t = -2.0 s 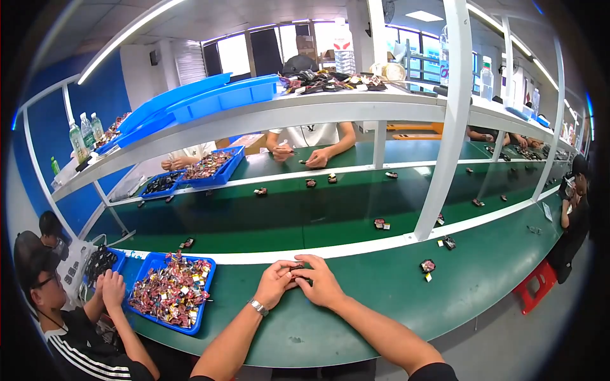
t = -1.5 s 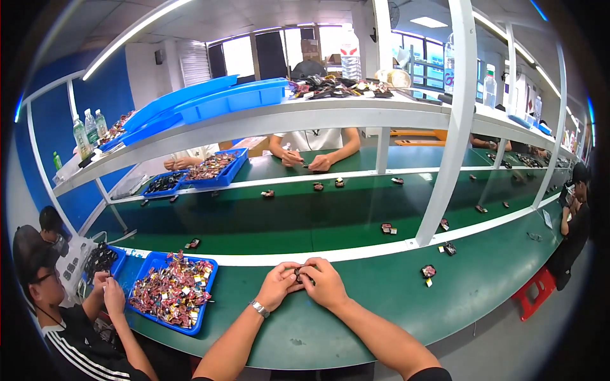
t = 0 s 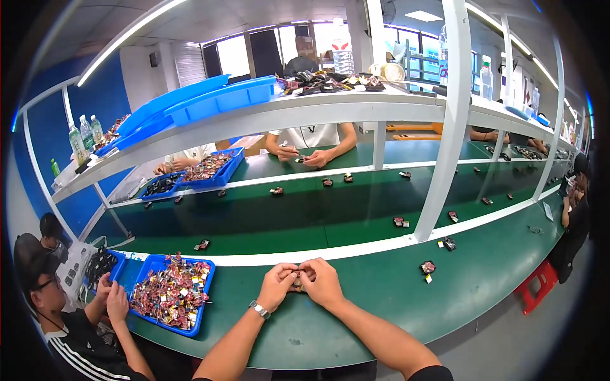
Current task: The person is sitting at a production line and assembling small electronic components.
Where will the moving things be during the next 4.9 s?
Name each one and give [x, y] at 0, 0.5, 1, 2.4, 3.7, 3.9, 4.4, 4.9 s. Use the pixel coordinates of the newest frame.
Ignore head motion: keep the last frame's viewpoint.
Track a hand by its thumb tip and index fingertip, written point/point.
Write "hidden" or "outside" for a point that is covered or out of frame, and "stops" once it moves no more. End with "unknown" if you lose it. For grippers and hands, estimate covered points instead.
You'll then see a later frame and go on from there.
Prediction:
small black wired electronic module: [296, 280] [305, 267] [356, 232] stops
small black wired electronic module: [428, 268] [428, 268] [428, 268] [302, 284] [300, 282] [303, 279] stops
left hand: [295, 274]/[297, 270] [288, 271]/[288, 260] [295, 273]/[297, 265] [308, 282]/[313, 275] [302, 281]/[307, 272] stops
right hand: [303, 272]/[303, 267] [309, 257]/[310, 253] [396, 242]/[401, 233] [317, 291]/[313, 280] [309, 286]/[309, 281] [309, 285]/[308, 280] stops

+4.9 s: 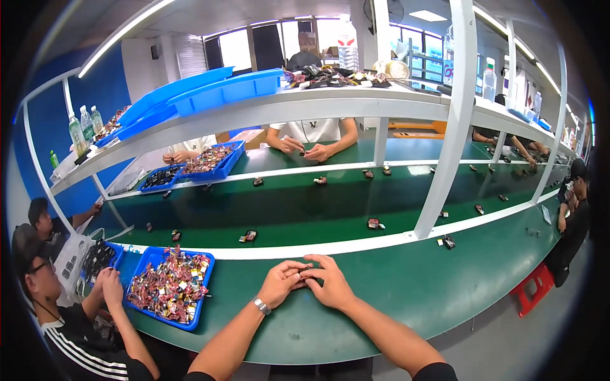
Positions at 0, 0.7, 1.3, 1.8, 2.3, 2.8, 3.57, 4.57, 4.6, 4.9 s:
small black wired electronic module: [304, 272] [297, 274] [298, 276] [303, 278] [306, 277] [336, 237] stops
black module with dangling battery: [449, 242] [449, 242] [449, 242] [449, 242] [449, 242] [449, 242] [385, 271] [318, 275] stops
right hand: [308, 282]/[303, 276] [308, 276]/[306, 270] [307, 275]/[306, 270] [309, 272]/[311, 265] [309, 272]/[311, 267] [347, 238]/[350, 235] [390, 258]/[383, 265] [321, 267]/[321, 269] stops

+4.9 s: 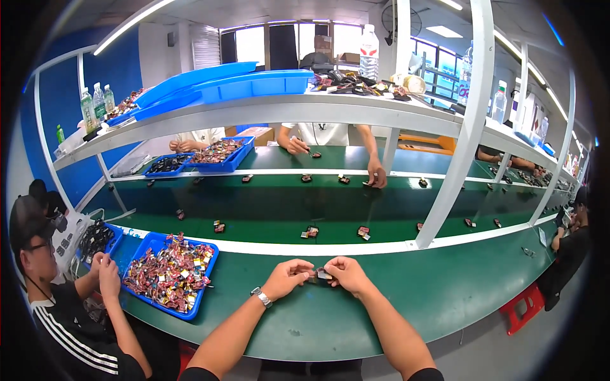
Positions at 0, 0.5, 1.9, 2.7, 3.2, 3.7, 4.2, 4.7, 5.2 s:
black module with dangling battery: [324, 274] [354, 271] [381, 276] stops
small black wired electronic module: [312, 277] [298, 272] [303, 264] [304, 269] stops
left hand: [307, 275]/[312, 267] [307, 276]/[311, 267] [299, 264]/[299, 258] [301, 277]/[306, 261] [301, 272]/[307, 265] [298, 268]/[303, 261] [294, 265]/[299, 259] stops
right hand: [325, 267]/[325, 269] [358, 264]/[362, 263] [305, 268]/[310, 256] [307, 275]/[307, 272] [306, 278]/[304, 274] [303, 274]/[302, 269] [301, 274]/[298, 267] [300, 273]/[297, 266] [304, 268]/[303, 263]

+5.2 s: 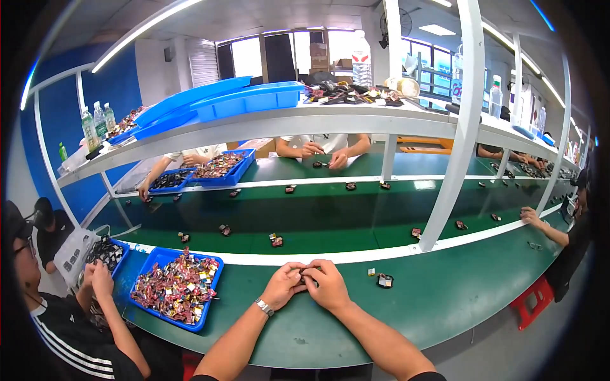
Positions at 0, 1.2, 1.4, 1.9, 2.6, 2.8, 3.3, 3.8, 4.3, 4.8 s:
small black wired electronic module: [304, 278] [306, 279] [307, 267] [341, 238] stops
small black wired electronic module: [276, 241] [276, 241] [276, 241] [288, 239] [296, 280] [300, 275] [304, 274] [306, 278] [305, 277] [304, 274]
right hand: [308, 277]/[306, 272] [308, 275]/[309, 268] [312, 260]/[315, 255] [296, 240]/[310, 233] [315, 280]/[308, 266] [312, 279]/[307, 271] [314, 280]/[312, 277] [313, 283]/[312, 280] [309, 281]/[309, 277] [306, 282]/[303, 276]

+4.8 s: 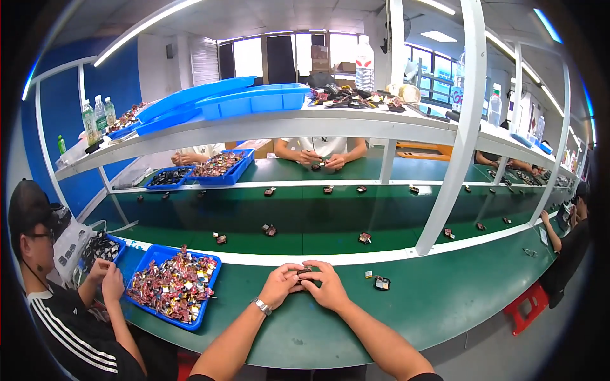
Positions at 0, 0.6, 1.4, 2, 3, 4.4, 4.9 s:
small black wired electronic module: [303, 275] [303, 275] [305, 276] [316, 239] [369, 237] stops
small black wired electronic module: [270, 230] [270, 230] [270, 230] [270, 230] [294, 287] [308, 279] [305, 278]
left hand: [298, 276]/[302, 269] [297, 276]/[301, 269] [300, 276]/[303, 269] [288, 266]/[289, 257] [302, 276]/[311, 271] [301, 278]/[306, 271] [301, 278]/[304, 272]
right hand: [304, 284]/[301, 277] [306, 279]/[305, 273] [306, 278]/[307, 273] [318, 243]/[322, 237] [317, 285]/[309, 263] [307, 284]/[306, 280] [305, 285]/[304, 278]

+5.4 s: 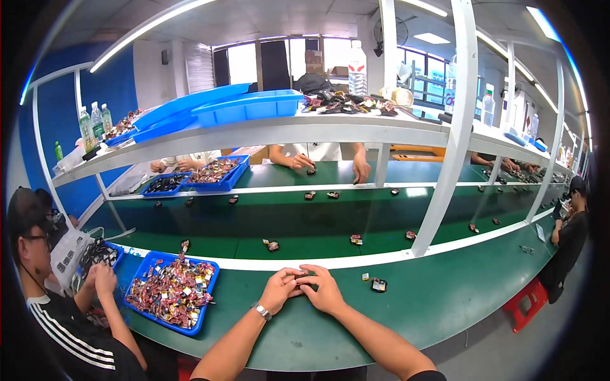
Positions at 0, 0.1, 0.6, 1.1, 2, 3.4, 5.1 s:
small black wired electronic module: [300, 278] [301, 278] [300, 280] [301, 280] [313, 240] [341, 239] [341, 239]
small black wired electronic module: [272, 245] [272, 245] [272, 245] [272, 245] [272, 245] [291, 278] [304, 279]
left hand: [296, 280]/[299, 274] [296, 280]/[299, 274] [295, 280]/[299, 273] [297, 281]/[300, 273] [288, 272]/[289, 264] [293, 277]/[299, 268] [296, 280]/[301, 272]
right hand: [302, 287]/[298, 279] [303, 287]/[300, 280] [304, 283]/[302, 278] [304, 282]/[303, 277] [317, 245]/[321, 236] [303, 281]/[302, 274] [304, 286]/[303, 282]

